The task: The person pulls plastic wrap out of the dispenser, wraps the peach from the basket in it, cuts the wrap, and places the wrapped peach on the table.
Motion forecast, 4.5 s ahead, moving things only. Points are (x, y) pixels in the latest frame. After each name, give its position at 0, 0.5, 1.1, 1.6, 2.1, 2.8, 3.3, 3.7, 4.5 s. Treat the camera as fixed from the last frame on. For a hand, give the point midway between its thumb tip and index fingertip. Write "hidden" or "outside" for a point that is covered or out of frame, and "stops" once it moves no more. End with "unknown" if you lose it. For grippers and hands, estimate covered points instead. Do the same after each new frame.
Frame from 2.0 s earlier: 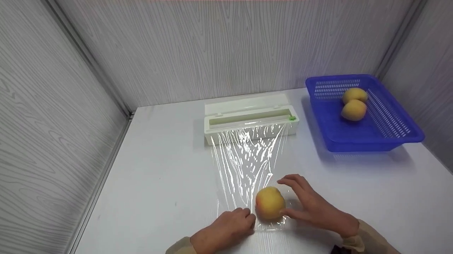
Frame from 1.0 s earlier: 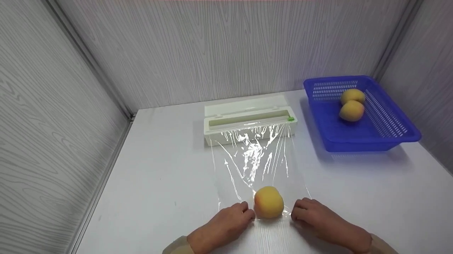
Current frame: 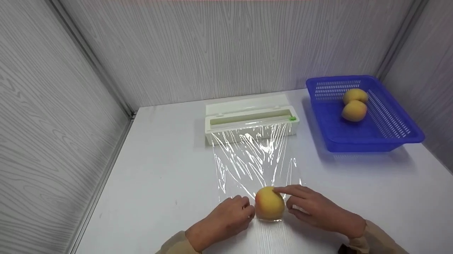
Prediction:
yellow peach: (270, 203) (269, 202) (269, 200) (268, 197) (266, 192) (266, 187) (266, 185) (265, 183) (265, 178)
clear plastic wrap sheet: (256, 174) (255, 174) (254, 171) (255, 170) (253, 166) (254, 161) (256, 159) (257, 157) (263, 157)
left hand: (247, 211) (262, 207) (270, 201) (267, 195) (263, 183) (263, 175) (264, 172) (265, 170) (259, 157)
right hand: (287, 206) (282, 205) (287, 200) (284, 192) (283, 183) (280, 176) (271, 190) (268, 182) (261, 177)

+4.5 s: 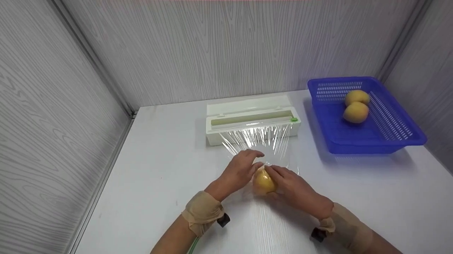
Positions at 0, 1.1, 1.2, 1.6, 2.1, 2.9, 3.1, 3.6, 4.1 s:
yellow peach: (266, 180) (269, 173) (268, 172) (266, 171) (263, 168) (262, 164) (262, 162) (262, 159) (263, 154)
clear plastic wrap sheet: (264, 158) (258, 154) (258, 153) (257, 151) (255, 150) (257, 148) (259, 148) stops
left hand: (261, 158) (269, 170) (267, 169) (265, 167) (263, 160) (257, 158) (260, 158) (259, 154) (259, 153)
right hand: (263, 178) (265, 167) (267, 166) (268, 165) (263, 167) (259, 159) (259, 158) (257, 155) (257, 152)

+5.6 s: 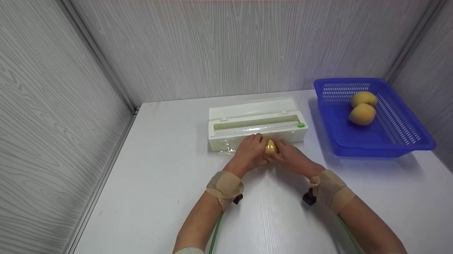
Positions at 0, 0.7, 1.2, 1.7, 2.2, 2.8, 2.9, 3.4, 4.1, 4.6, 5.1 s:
clear plastic wrap sheet: (268, 147) (267, 146) (268, 146) (268, 149) (270, 152) (269, 153) (269, 154) (242, 157) stops
left hand: (265, 147) (266, 145) (265, 146) (266, 145) (269, 151) (269, 150) (269, 150) (279, 137) (295, 120) stops
right hand: (264, 143) (266, 142) (265, 143) (276, 141) (300, 127) (297, 120) stops

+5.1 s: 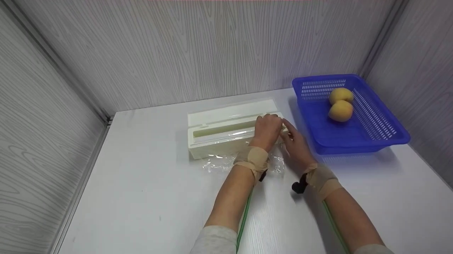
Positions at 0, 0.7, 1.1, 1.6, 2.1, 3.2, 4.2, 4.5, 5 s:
green slide cutter: hidden hidden hidden hidden hidden (237, 136) (213, 140) (212, 141) (203, 143)
left hand: (274, 120) (271, 121) (265, 125) (260, 127) (249, 130) (233, 132) (210, 137) (208, 137) (199, 139)

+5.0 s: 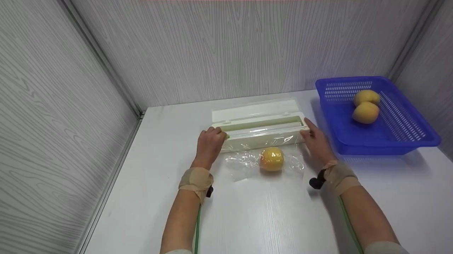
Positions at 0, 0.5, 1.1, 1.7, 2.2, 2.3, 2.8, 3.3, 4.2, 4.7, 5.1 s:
clear plastic wrap sheet: (265, 160) (265, 160) (265, 160) (265, 160) (265, 160) (265, 160) (271, 159) (269, 155) (272, 154) (271, 157) (270, 163)
green slide cutter: (227, 136) (221, 137) (216, 138) stops
left hand: (223, 132) (216, 134) (213, 135) (212, 134) (213, 131) (216, 128) (276, 157) (272, 153) (271, 152) (271, 156) (270, 160)
right hand: (301, 121) (300, 120) (301, 121) (300, 120) (300, 120) (300, 120) (303, 118) (279, 144) (274, 152) (271, 155) (273, 157)

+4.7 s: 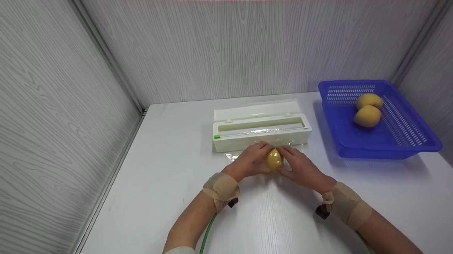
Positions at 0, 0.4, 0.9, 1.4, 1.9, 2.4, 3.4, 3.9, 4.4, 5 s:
yellow peach: (274, 159) (273, 164) (275, 166) (275, 167) (271, 164) (272, 165) (275, 167) (273, 168) (275, 164) (272, 162)
clear plastic wrap sheet: (273, 157) (272, 163) (275, 165) (275, 167) (271, 164) (272, 165) (275, 165) (274, 168) (276, 165) (273, 162)
left hand: (272, 156) (270, 160) (274, 161) (274, 163) (269, 163) (270, 165) (272, 162) (276, 160) (276, 157) (274, 157)

